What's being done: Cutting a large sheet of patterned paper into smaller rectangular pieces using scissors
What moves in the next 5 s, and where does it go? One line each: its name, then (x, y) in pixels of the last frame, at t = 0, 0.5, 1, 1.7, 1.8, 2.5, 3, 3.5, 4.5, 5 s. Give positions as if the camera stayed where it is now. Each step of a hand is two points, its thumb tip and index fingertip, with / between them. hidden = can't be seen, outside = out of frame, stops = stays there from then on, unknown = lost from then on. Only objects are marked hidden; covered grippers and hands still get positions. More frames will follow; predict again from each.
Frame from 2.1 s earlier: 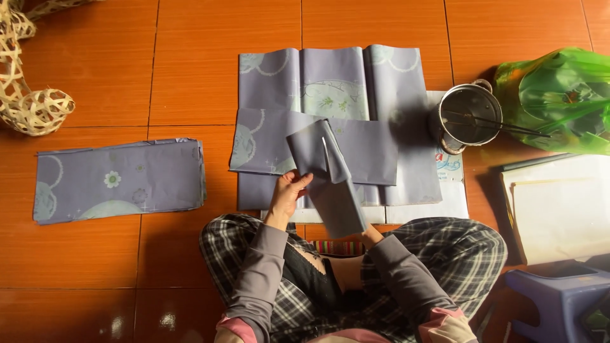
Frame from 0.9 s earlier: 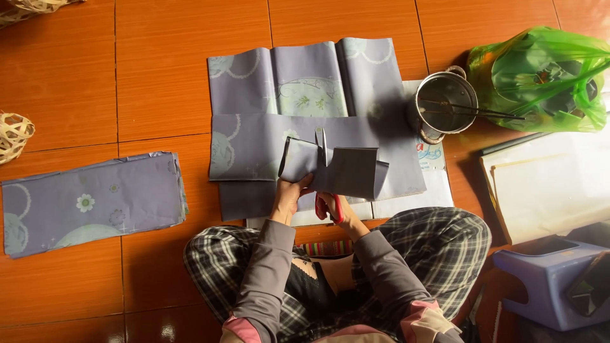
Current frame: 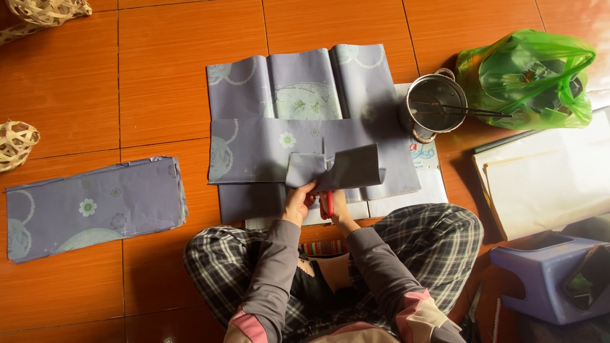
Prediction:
red-handled scissors: (326, 189) (314, 206) (310, 205) (305, 204) (305, 204) (305, 204) (305, 204) (305, 204) (316, 222) (304, 208)
folded purple paper with a notch: (333, 169) (295, 168) (307, 181) (494, 152) (557, 170) (510, 193) stops
small dark paper scrap: hidden hidden hidden (323, 166) (323, 166) (323, 166) (320, 167) (458, 170) (452, 169) (452, 169)
left hand: (317, 180)/(313, 183) (277, 190)/(278, 183) (271, 188)/(268, 185) (271, 180)/(275, 166) (274, 178)/(278, 168) (259, 186)/(261, 180) (267, 187)/(267, 184) (268, 189)/(269, 189) (269, 175)/(268, 178) (281, 166)/(279, 173)
right hand: (321, 188)/(318, 194) (339, 172)/(327, 177) (347, 173)/(346, 171) (521, 192)/(531, 190) (553, 211)/(564, 213) (353, 174)/(353, 168) (323, 175)/(321, 166) (450, 164)/(462, 163) (314, 234)/(310, 223) (304, 204)/(293, 213)

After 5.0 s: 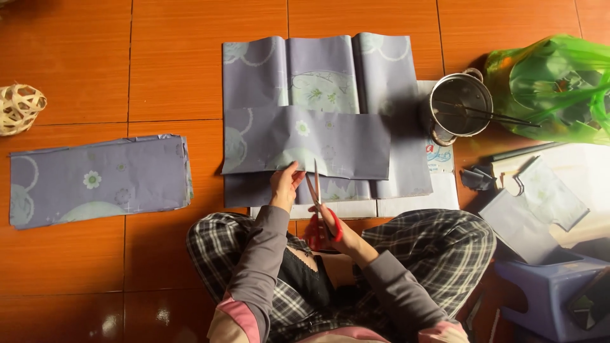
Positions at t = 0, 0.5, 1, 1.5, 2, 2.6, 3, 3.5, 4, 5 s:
red-handled scissors: (319, 206) (311, 191) (311, 175) (313, 161) (347, 151) (384, 162) (380, 164) (388, 162) (361, 167) (323, 184)
purple floral paper strip: (306, 143) (311, 147) (313, 149) (316, 152) (319, 150) (347, 152) (343, 156) (308, 130) (160, 162) (158, 164)
left hand: (297, 158)/(293, 164) (300, 164)/(297, 169) (302, 169)/(297, 174) (306, 171)/(297, 177) (327, 179)/(325, 187) (321, 163)/(305, 157) (320, 165)/(309, 163) (274, 148)/(271, 141) (178, 191)/(157, 201) (242, 165)/(226, 158)
right hand: (322, 203)/(308, 209) (306, 190)/(301, 200) (308, 171)/(302, 183) (309, 152)/(306, 166) (338, 161)/(342, 149) (385, 169)/(386, 168) (381, 171)/(383, 168) (377, 154)/(381, 162) (349, 164)/(354, 172) (312, 192)/(323, 187)

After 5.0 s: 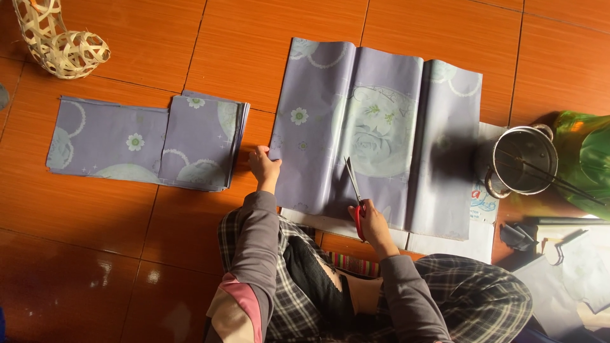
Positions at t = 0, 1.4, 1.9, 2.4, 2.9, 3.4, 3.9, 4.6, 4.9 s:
red-handled scissors: (358, 202) (356, 200) (356, 200) (357, 200) (356, 199) (356, 199) (363, 226) (346, 242) (346, 240)
left hand: (279, 161)/(266, 151) (279, 161)/(272, 154) (280, 159)/(278, 153) (281, 151)/(282, 153) (279, 158)/(274, 148) (288, 159)/(279, 146) (287, 166)/(277, 160) stops
right hand: (347, 208)/(358, 206) (347, 209)/(357, 206) (346, 209)/(356, 207) (346, 209)/(357, 207) (345, 208)/(355, 207) (345, 207)/(355, 205) (364, 226)/(349, 235) (362, 242)/(330, 241) (349, 239)/(332, 247)

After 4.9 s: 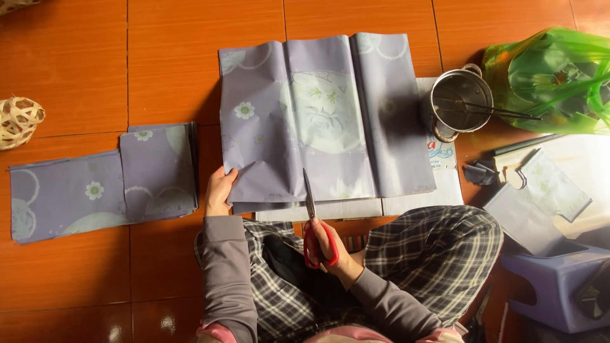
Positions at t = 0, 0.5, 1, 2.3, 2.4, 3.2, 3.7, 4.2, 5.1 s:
red-handled scissors: (314, 221) (309, 207) (311, 184) (298, 126) (296, 124) (289, 87) (288, 78) (338, 133) (346, 215)
purple floral paper strip: hidden hidden hidden hidden hidden hidden (254, 131) (222, 106) (296, 130)
left hand: (236, 169)/(234, 167) (235, 172)/(232, 168) (233, 172)/(233, 178) (235, 176)/(235, 171) (236, 175)/(237, 170) (233, 175)/(238, 179) (232, 170)/(238, 171) (229, 164)/(229, 166) (284, 161)/(280, 160)
right hand: (316, 219)/(304, 231) (311, 201)/(299, 213) (309, 178)/(305, 199) (295, 118)/(292, 135) (289, 119)/(289, 135) (279, 78)/(292, 97) (279, 73)/(291, 85) (330, 135)/(340, 152) (339, 223)/(343, 231)

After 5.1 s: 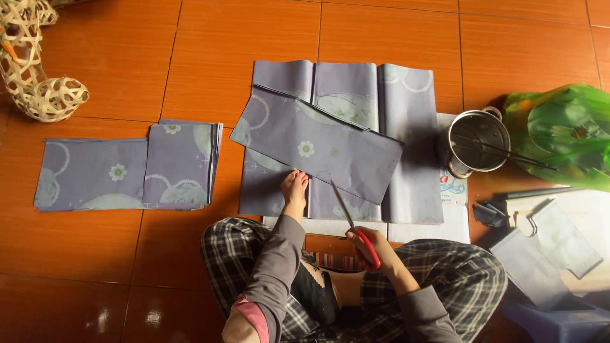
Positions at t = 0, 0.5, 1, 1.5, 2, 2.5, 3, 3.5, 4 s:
red-handled scissors: (355, 229) (347, 226) (341, 214) (335, 210) (337, 198) (341, 190) (337, 180) (392, 169) (416, 171)
purple floral paper strip: (316, 143) (318, 138) (330, 156) (330, 167) (332, 172) (338, 183) (335, 180) (356, 180) (376, 177)
left hand: (300, 171)/(297, 169) (298, 159)/(293, 158) (324, 175)/(316, 179) (327, 188)/(318, 191) (325, 188)/(321, 194) (331, 200)/(326, 207) (335, 205)/(328, 209) (364, 217)/(363, 217) (359, 153)/(361, 138)
right hand: (346, 236)/(349, 244) (339, 228)/(350, 241) (338, 210)/(325, 219) (331, 206)/(325, 220) (333, 193)/(325, 208) (333, 182)/(330, 197) (328, 177)/(332, 182) (384, 179)/(389, 168) (408, 182)/(413, 171)

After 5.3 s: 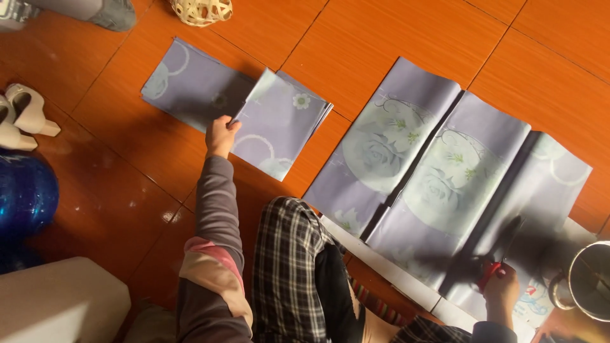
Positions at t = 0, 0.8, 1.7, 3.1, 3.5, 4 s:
red-handled scissors: (498, 262) (494, 261) (488, 258) (550, 329) stops
large creased purple floral paper sheet: (443, 186) (446, 192) (464, 205) (444, 202) (440, 198) (427, 193)
left hand: (236, 125)/(229, 132) (355, 175)/(344, 173) (393, 212)/(377, 198) (381, 221)/(372, 206) (385, 214)/(374, 200) (386, 204)/(375, 205)
right hand: (489, 261)/(501, 264) (486, 265)/(494, 262) (472, 264)/(486, 257) (488, 267)/(505, 283) (484, 261)/(473, 269) (441, 232)/(441, 224)

